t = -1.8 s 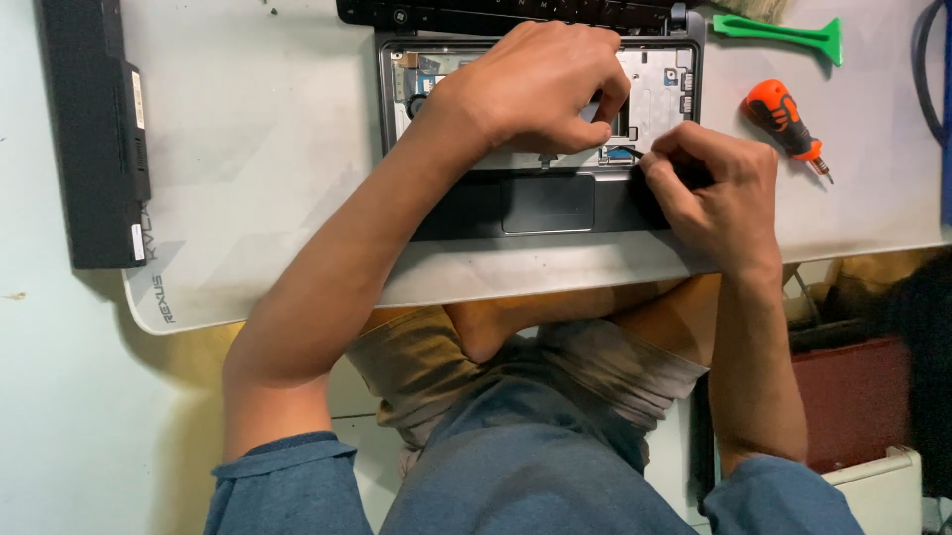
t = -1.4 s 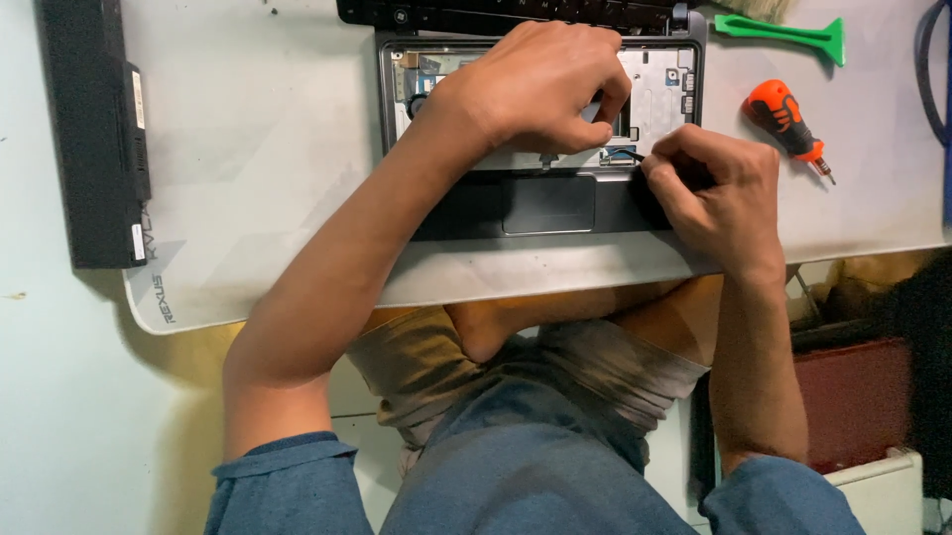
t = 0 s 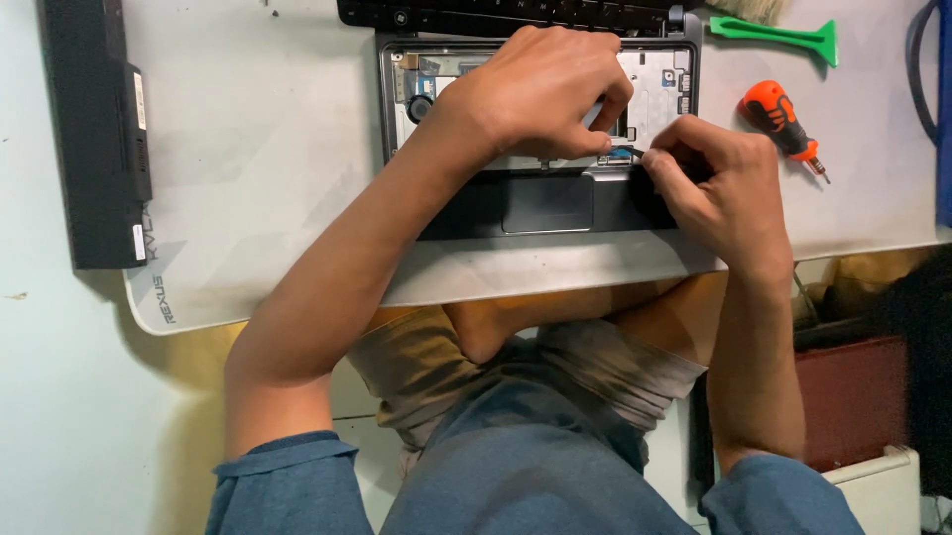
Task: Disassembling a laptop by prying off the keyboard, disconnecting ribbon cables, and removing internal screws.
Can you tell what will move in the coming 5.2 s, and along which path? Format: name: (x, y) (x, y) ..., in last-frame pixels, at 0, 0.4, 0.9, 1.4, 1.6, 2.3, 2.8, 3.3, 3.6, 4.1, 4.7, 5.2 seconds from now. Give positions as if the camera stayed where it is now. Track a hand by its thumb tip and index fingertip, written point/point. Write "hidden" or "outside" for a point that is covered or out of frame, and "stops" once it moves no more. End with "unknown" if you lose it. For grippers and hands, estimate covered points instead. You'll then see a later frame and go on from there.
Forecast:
black curved tweezers: (643, 155) (639, 154) (641, 155) (639, 156) (640, 155) (640, 157) (710, 135) (774, 99) (765, 117) (795, 117) (821, 97) (846, 77)
left hand: (589, 141)/(584, 134) (591, 137)/(587, 132) (586, 128)/(589, 127) (584, 140)/(583, 131) (588, 140)/(584, 131) (585, 150)/(580, 134) (578, 136)/(580, 129) (611, 112)/(605, 107) (625, 126)/(626, 114) (648, 172)/(645, 158) outside (593, 87)/(546, 100)
right hand: (653, 158)/(656, 163) (649, 159)/(652, 162) (649, 158)/(652, 164) (649, 161)/(655, 163) (652, 161)/(655, 161) (652, 165)/(652, 161) (717, 137)/(718, 137) (769, 107)/(769, 101) (761, 123)/(760, 118) (790, 127)/(791, 121) (825, 114)/(827, 100) (825, 118)/(817, 103)

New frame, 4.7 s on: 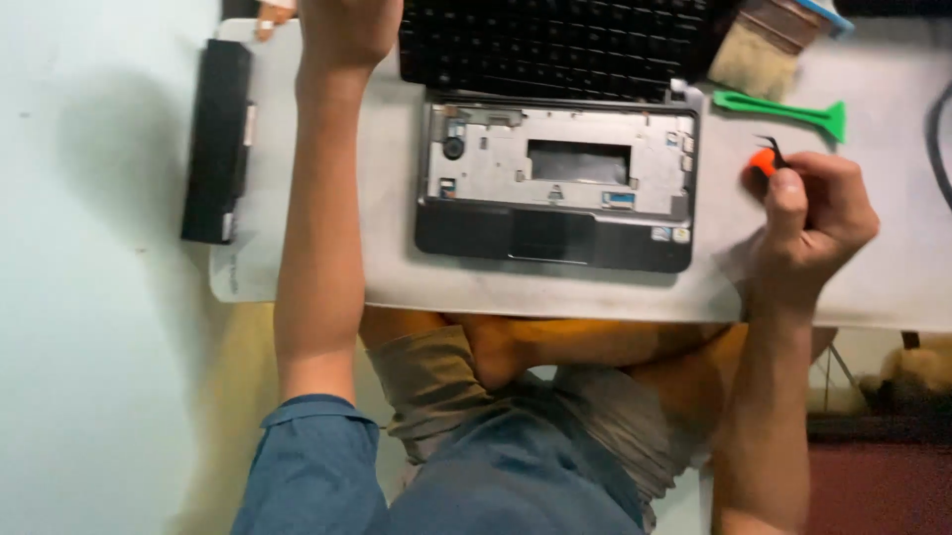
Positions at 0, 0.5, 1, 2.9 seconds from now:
black curved tweezers: (779, 160) (816, 147) hidden hidden
left hand: outside/(427, 22) (551, 137)/(519, 146) (502, 103)/(514, 81) (433, 3)/outside
right hand: (784, 175)/(786, 164) (802, 183)/(793, 169) outside unknown

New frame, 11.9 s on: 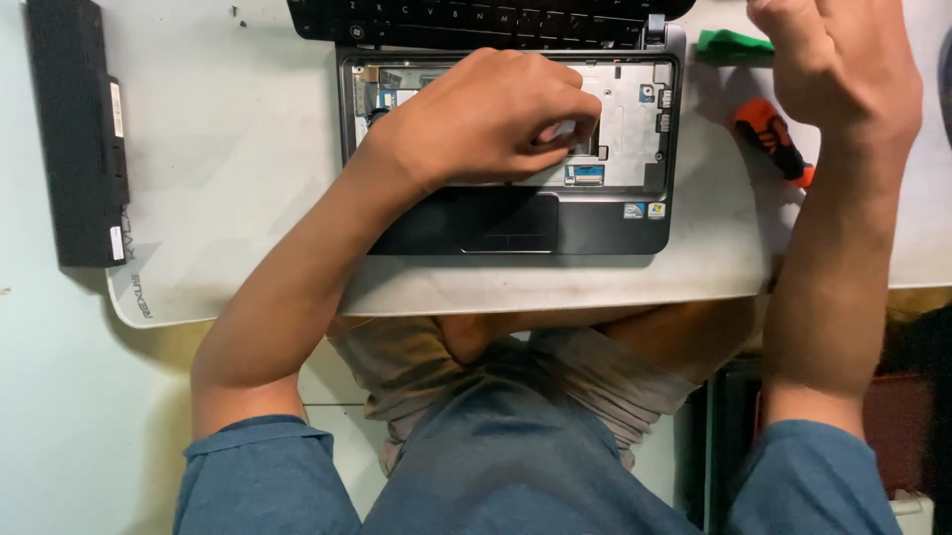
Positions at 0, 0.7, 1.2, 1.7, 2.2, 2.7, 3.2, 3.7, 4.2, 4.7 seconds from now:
orange and black screwdriver: (775, 143) (775, 143) (775, 143) (775, 143) (775, 143) (775, 143) (775, 143) (775, 143) (801, 113) (796, 131)
black laptop keyboard: (483, 19) (483, 19) (483, 19) (483, 19) (493, 5) (477, 1) (437, 9) (452, 14) (439, 15) (504, 23)
left hand: (554, 145)/(564, 137) (563, 161)/(550, 152) (601, 100)/(599, 92) (607, 75)/(604, 46) (610, 51)/(615, 40) (605, 64)/(604, 44) (608, 31)/(602, 22) (607, 30)/(605, 28) (567, 12)/(583, 11) outside/(468, 11)

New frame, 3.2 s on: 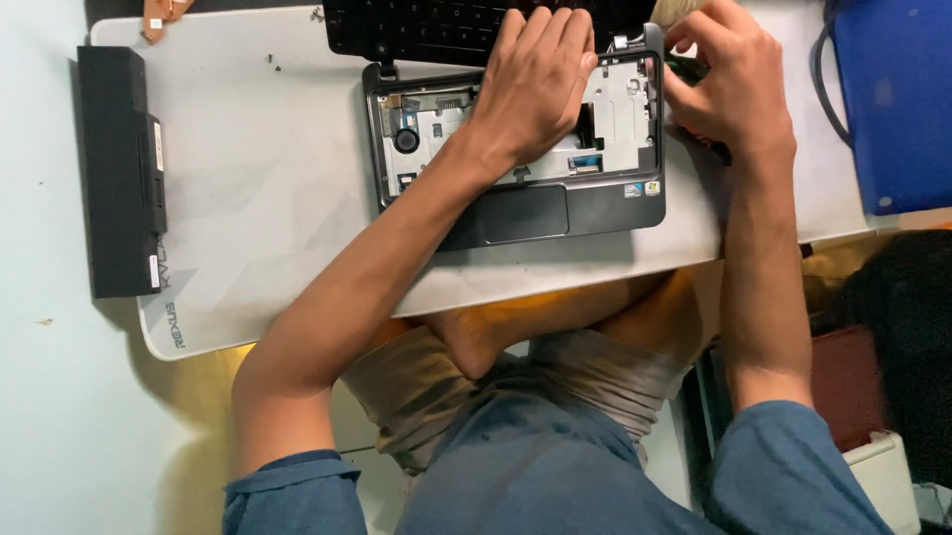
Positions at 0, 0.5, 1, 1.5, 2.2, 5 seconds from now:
orange and black screwdriver: (711, 144) (711, 144) (728, 115) (731, 123) (707, 45) (727, 53)
black laptop keyboard: (479, 24) (494, 25) (501, 15) (533, 30) (500, 17) (523, 27)
left hand: (590, 49)/(584, 44) (591, 48)/(588, 47) (568, 29)/(580, 28) outside/(481, 40) (533, 62)/(537, 53) (461, 11)/(429, 20)
right hand: (656, 64)/(677, 44) (684, 62)/(680, 53) (695, 110)/(718, 83) (718, 106)/(741, 74) (734, 22)/outside (755, 36)/outside

